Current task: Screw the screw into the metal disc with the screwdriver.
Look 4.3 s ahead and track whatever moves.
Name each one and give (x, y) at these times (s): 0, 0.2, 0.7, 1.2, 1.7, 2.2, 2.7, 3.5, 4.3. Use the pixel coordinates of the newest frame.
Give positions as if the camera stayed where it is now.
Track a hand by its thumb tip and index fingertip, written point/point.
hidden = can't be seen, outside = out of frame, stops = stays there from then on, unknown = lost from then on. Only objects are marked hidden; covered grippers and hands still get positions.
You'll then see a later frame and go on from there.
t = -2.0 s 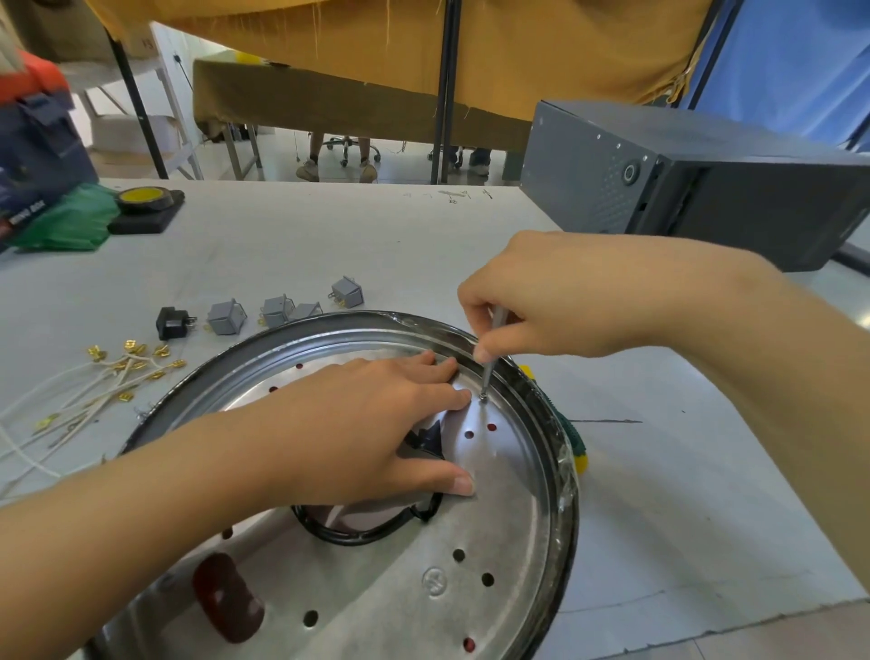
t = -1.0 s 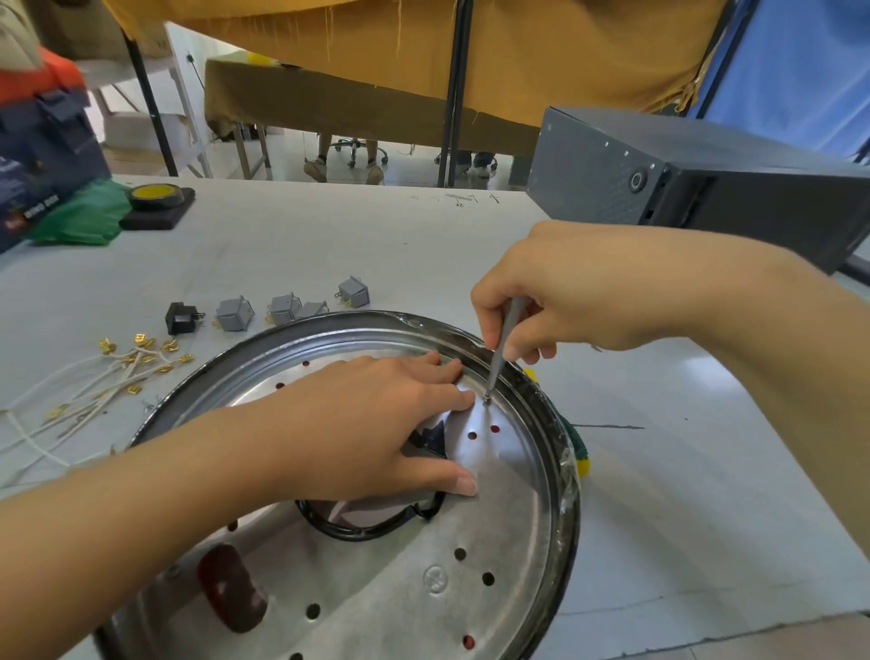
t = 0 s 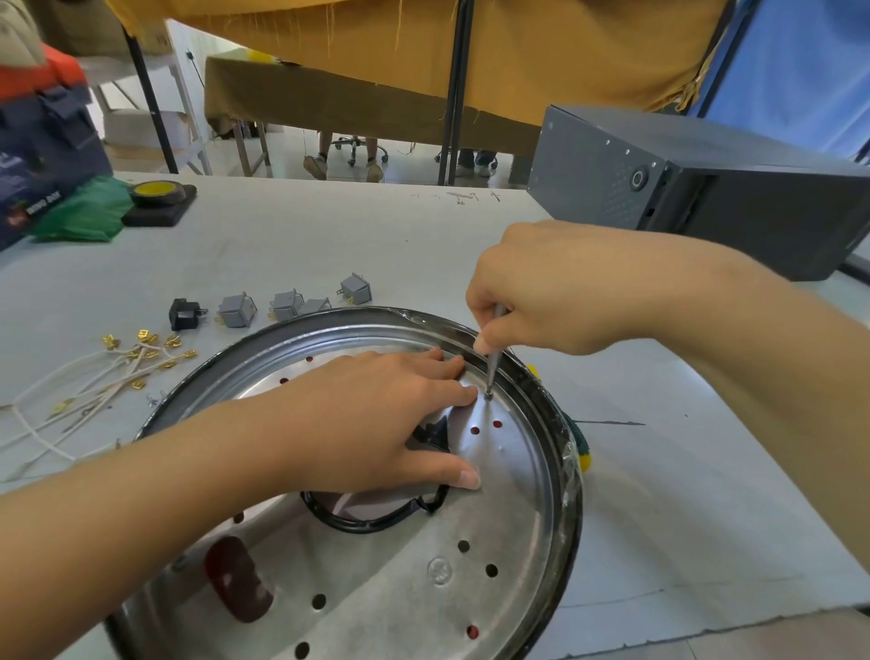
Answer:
round metal disc with holes: (356, 493) (356, 492) (355, 493) (355, 492) (355, 491) (357, 492) (357, 491) (363, 491) (375, 485)
slim gray screwdriver: (496, 346) (496, 351) (500, 350) (497, 357) (502, 353) (494, 362) (493, 356) (506, 330) (492, 291)
left hand: (487, 475)/(470, 404) (487, 473)/(476, 399) (489, 474)/(470, 402) (488, 476)/(470, 401) (489, 476)/(472, 399) (486, 474)/(469, 401) (486, 474)/(469, 399) (480, 466)/(472, 398) (267, 354)/(289, 327)
right hand: (464, 336)/(510, 336) (460, 321)/(522, 324) (482, 349)/(497, 353) (475, 340)/(504, 337) (480, 341)/(506, 345) (474, 341)/(503, 338) (470, 350)/(492, 356) (481, 325)/(493, 327) (455, 301)/(457, 321)

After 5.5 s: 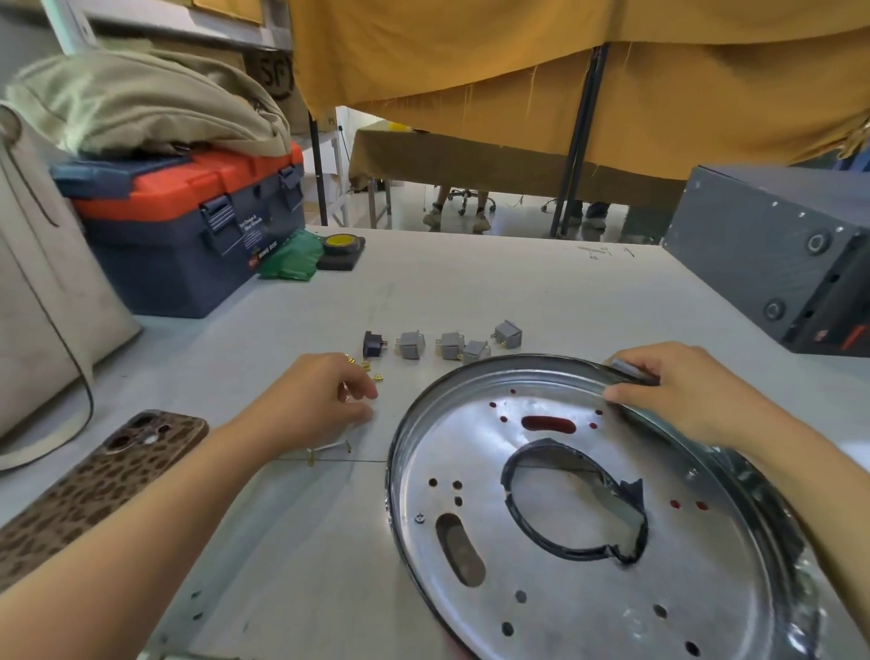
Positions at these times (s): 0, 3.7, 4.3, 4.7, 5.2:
round metal disc with holes: (585, 514) (566, 489) (550, 506) stops
slim gray screwdriver: (633, 372) (656, 343) (615, 367) stops
left hand: (373, 406)/(375, 398) (448, 290)/(462, 302) (508, 369)/(521, 375) (507, 378)/(515, 382) (515, 377)/(523, 383)
right hand: (597, 387)/(607, 399) (618, 359)/(624, 370) (597, 382)/(596, 394) stops

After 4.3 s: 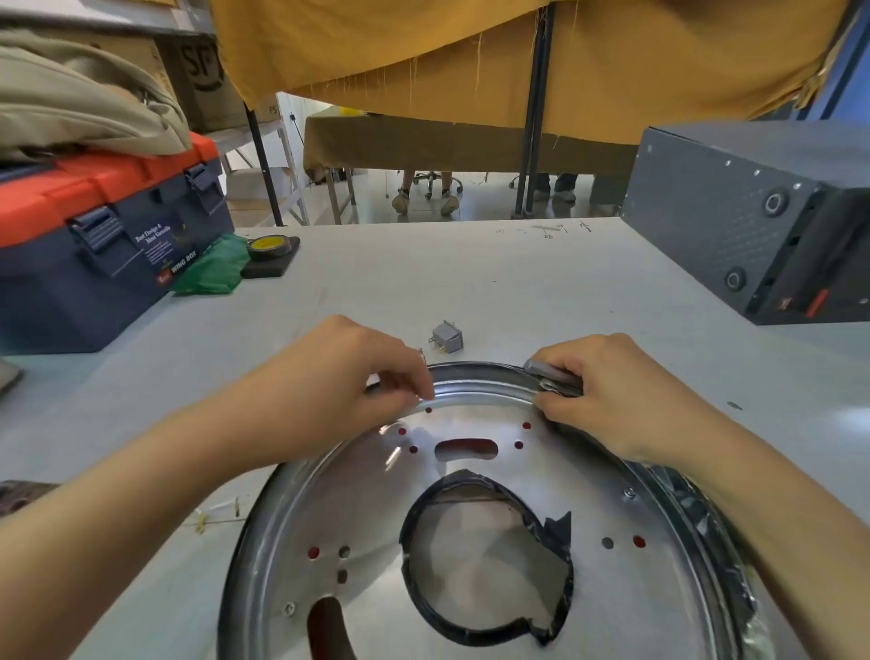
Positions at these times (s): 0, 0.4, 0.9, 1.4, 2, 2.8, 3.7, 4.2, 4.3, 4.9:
slim gray screwdriver: (553, 374) (551, 376) (550, 376) (550, 376) (550, 377) (458, 326) (456, 360) (452, 361) (452, 361) (443, 357)
small silver screw: (421, 396) (430, 401) (439, 407) (432, 409) (431, 411) (431, 412) (429, 418) (428, 415) (428, 415) (419, 419)
left hand: (421, 395)/(437, 401) (427, 402)/(437, 406) (438, 398)/(449, 404) (434, 402)/(436, 404) (434, 404)/(434, 407) (433, 408)/(436, 408) (430, 405)/(432, 408) (430, 404)/(433, 409) (429, 404)/(436, 399) (427, 433)/(445, 360)
right hand: (534, 394)/(533, 409) (531, 395)/(536, 412) (531, 398)/(531, 412) (531, 398)/(540, 414) (528, 395)/(519, 403) (429, 294)/(437, 340) (442, 349)/(440, 367) (438, 359)/(438, 365) (437, 360)/(437, 366) (411, 352)/(445, 360)

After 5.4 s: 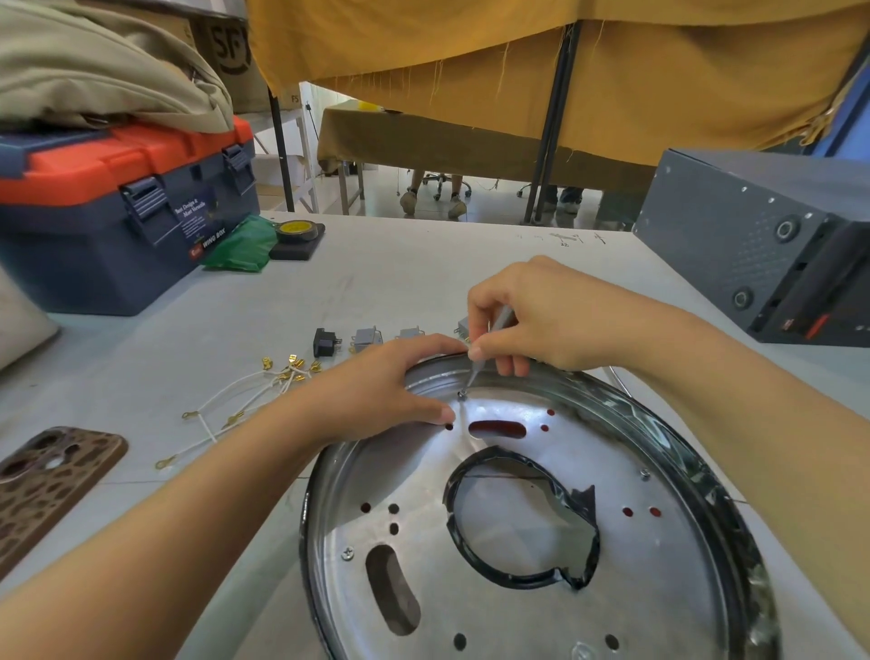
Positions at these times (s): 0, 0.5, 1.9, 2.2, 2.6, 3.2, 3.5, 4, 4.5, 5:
slim gray screwdriver: (488, 346) (479, 345) (473, 343) (472, 359) (468, 349) (473, 343) (467, 357) (477, 351) (468, 358) (480, 354)
right hand: (461, 346)/(478, 348) (467, 351)/(467, 344) (455, 346)/(471, 349) (446, 342)/(490, 348) (449, 346)/(474, 351) (461, 353)/(464, 356) (440, 340)/(468, 342) (470, 355)/(471, 353) (447, 339)/(477, 345) (468, 357)/(467, 361)

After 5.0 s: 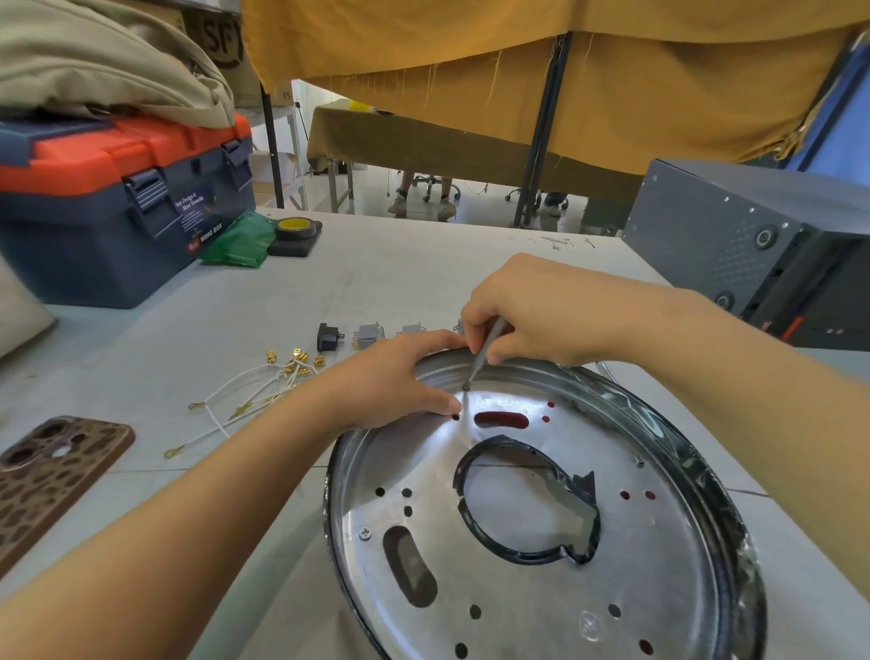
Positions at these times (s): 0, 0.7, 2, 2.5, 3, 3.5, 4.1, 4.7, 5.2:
round metal disc with holes: (533, 512) (533, 512) (528, 512) (514, 512) (506, 518) (498, 513) stops
slim gray screwdriver: (487, 347) (474, 355) (472, 364) (592, 323) (673, 363) (653, 384) (663, 387) (657, 385) (652, 387)
small silver screw: (466, 386) (466, 388) (468, 395) (499, 399) stops
left hand: (470, 396)/(484, 338) (469, 392)/(477, 336) (467, 395)/(478, 339) (463, 393)/(478, 340) (628, 495)/(628, 365) (619, 483)/(608, 358) stops
right hand: (475, 351)/(474, 354) (453, 337)/(477, 338) (466, 332)/(483, 341) (579, 309)/(584, 319) (656, 334)/(645, 369) (625, 372)/(641, 384) (633, 372)/(648, 384) (629, 368)/(642, 379) (623, 376)/(641, 384)

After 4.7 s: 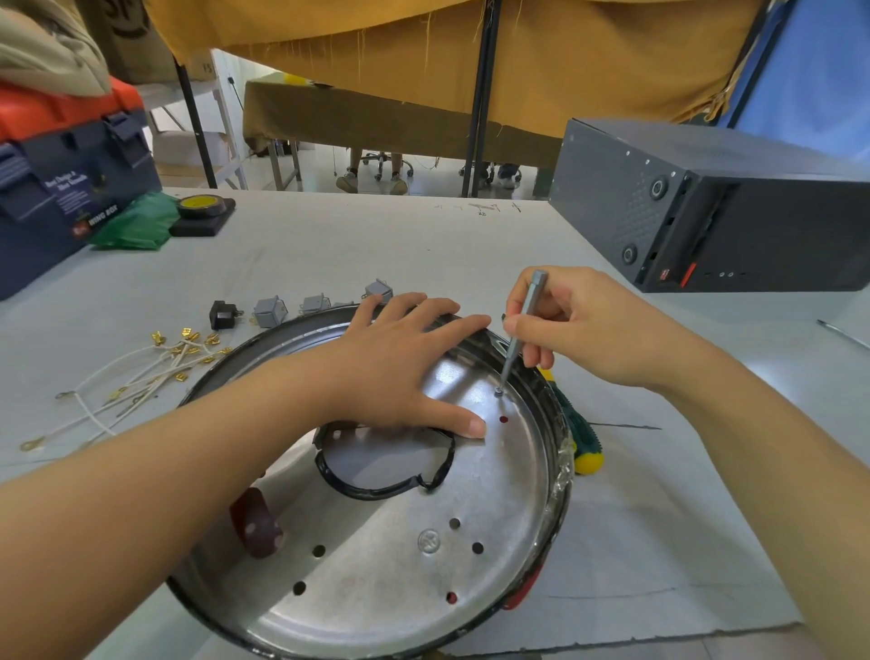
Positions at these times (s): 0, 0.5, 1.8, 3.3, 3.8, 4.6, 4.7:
round metal disc with holes: (377, 472) (377, 471) (374, 475) (364, 430) (352, 449) stops
slim gray screwdriver: (522, 329) (516, 331) (511, 337) (499, 329) (455, 323) (399, 313) (402, 312)
small silver screw: (499, 393) (499, 393) (497, 398) (479, 434) (479, 434) hidden hidden
small silver screw: hidden hidden hidden hidden (261, 312) (346, 341) (348, 340)
left hand: (486, 425)/(491, 310) (486, 425)/(492, 310) (487, 425)/(493, 313) (198, 352)/(195, 358) (266, 311)/(266, 305) (346, 339)/(346, 322) (343, 340)/(342, 322)
right hand: (498, 315)/(506, 324) (489, 323)/(507, 330) (484, 335)/(503, 338) (495, 342)/(512, 347) (406, 341)/(412, 337) (339, 337)/(345, 337) (346, 334)/(349, 334)

